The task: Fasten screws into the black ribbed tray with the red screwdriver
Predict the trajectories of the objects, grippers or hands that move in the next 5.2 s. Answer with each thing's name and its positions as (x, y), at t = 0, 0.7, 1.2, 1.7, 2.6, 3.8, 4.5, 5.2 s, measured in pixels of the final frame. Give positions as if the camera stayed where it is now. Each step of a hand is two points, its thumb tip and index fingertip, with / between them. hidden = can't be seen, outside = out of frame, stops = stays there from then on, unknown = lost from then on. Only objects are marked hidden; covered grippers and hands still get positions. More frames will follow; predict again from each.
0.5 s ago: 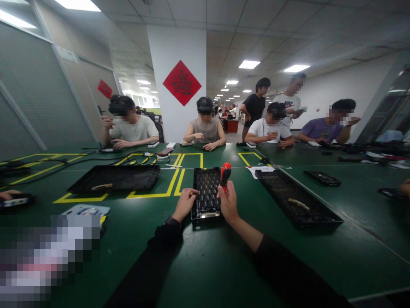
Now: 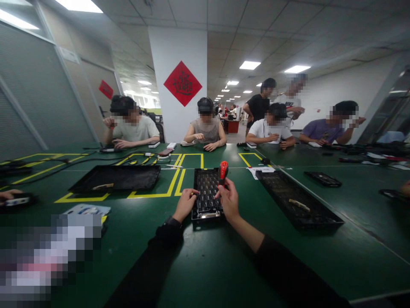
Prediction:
red and black screwdriver: (222, 181) (224, 183) (223, 183) (224, 184) (224, 186) (227, 184) (232, 185) (238, 185)
left hand: (194, 196)/(198, 193) (194, 196)/(198, 194) (194, 196)/(198, 194) (194, 196)/(198, 194) (215, 201)/(216, 202) (216, 199)/(215, 210) (212, 197)/(215, 208) (217, 208)/(219, 204)

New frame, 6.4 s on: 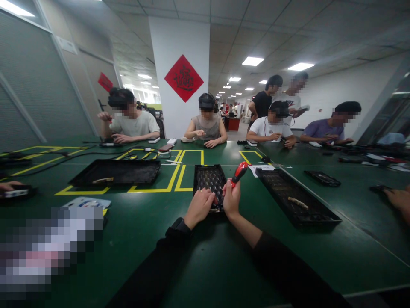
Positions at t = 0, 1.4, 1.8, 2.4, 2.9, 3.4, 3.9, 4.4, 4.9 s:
red and black screwdriver: (233, 182) (223, 179) stops
left hand: (215, 194)/(216, 205) (196, 192)/(193, 182) (194, 195)/(201, 186) (194, 195)/(200, 193) (201, 195)/(203, 189) (210, 201)/(214, 201) (209, 205)/(213, 205) stops
right hand: (230, 182)/(228, 181) (226, 182)/(222, 177) (222, 182)/(224, 176) (221, 182)/(225, 175) (224, 182)/(225, 175) (221, 183)/(225, 175) (221, 183)/(224, 175) (226, 182)/(226, 175) (229, 181)/(227, 173)

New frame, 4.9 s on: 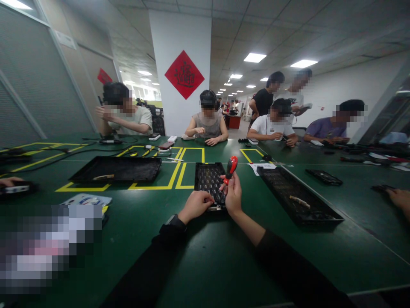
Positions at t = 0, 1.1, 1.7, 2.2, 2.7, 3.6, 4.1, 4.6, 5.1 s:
right hand: (232, 179)/(229, 171) (225, 181)/(229, 172) (223, 181)/(230, 172) (228, 181)/(230, 171) unknown

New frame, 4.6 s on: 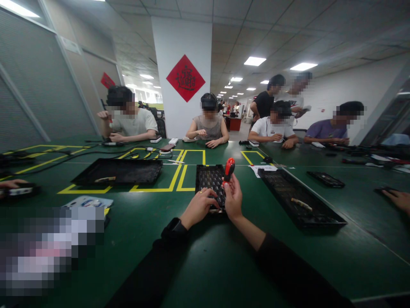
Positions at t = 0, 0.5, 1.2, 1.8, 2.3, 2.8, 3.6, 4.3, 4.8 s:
red and black screwdriver: (227, 180) (233, 180) (203, 170) (192, 192) stops
black ribbed tray: (211, 188) (212, 188) (216, 192) (215, 190) (246, 192) (277, 189) (297, 199) (294, 199) (292, 198)
black ribbed tray: (297, 197) (297, 197) (297, 197) (297, 197) (297, 197) (306, 226) (218, 201) stops
small metal latch: (214, 210) (215, 210) (214, 211) (214, 211) (263, 218) (292, 212) (316, 225) (312, 223) (310, 222)
small metal latch: (302, 204) (302, 204) (302, 204) (302, 204) hidden hidden (220, 209) (220, 207) (218, 205)
left hand: (209, 204)/(219, 208) (211, 204)/(219, 209) (203, 184)/(205, 187) (196, 197)/(189, 204) (238, 209)/(237, 206) (280, 221)/(281, 216) (199, 230)/(203, 223) (202, 232)/(203, 217) (201, 228)/(201, 218)
right hand: (228, 184)/(231, 173) (235, 184)/(238, 174) (216, 171)/(214, 163) (233, 189)/(233, 190) (268, 184)/(268, 188) (293, 182)/(293, 186) (319, 196)/(318, 200) (308, 197)/(312, 197) (300, 216)/(307, 220)

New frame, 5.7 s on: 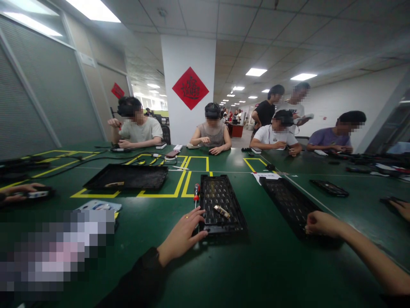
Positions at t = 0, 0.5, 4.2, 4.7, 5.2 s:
black ribbed tray: (295, 205) (293, 206) hidden (306, 204) (306, 204)
small metal latch: (309, 230) (308, 229) (328, 225) stops

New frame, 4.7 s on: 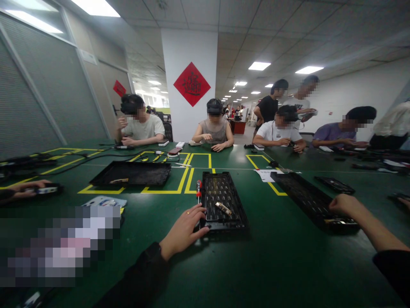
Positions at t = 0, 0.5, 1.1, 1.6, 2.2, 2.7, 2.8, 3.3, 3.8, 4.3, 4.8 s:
red and black screwdriver: (199, 194) (199, 194) (199, 194) (199, 194) (199, 195) (197, 191) (193, 188) (200, 180) (198, 183) stops
small metal latch: (334, 221) (333, 221) (334, 221) (317, 206) (321, 207) stops
small metal latch: (224, 208) (224, 208) (224, 208) (224, 208) (221, 206) (217, 213) (215, 217) (216, 222) (214, 224) stops
left hand: (208, 229)/(207, 222) (208, 230)/(207, 221) (207, 229)/(207, 221) (206, 221)/(207, 214) (201, 198)/(197, 204) (198, 197)/(196, 200) (195, 195)/(194, 198) (200, 188)/(200, 195) (202, 195)/(199, 197) stops

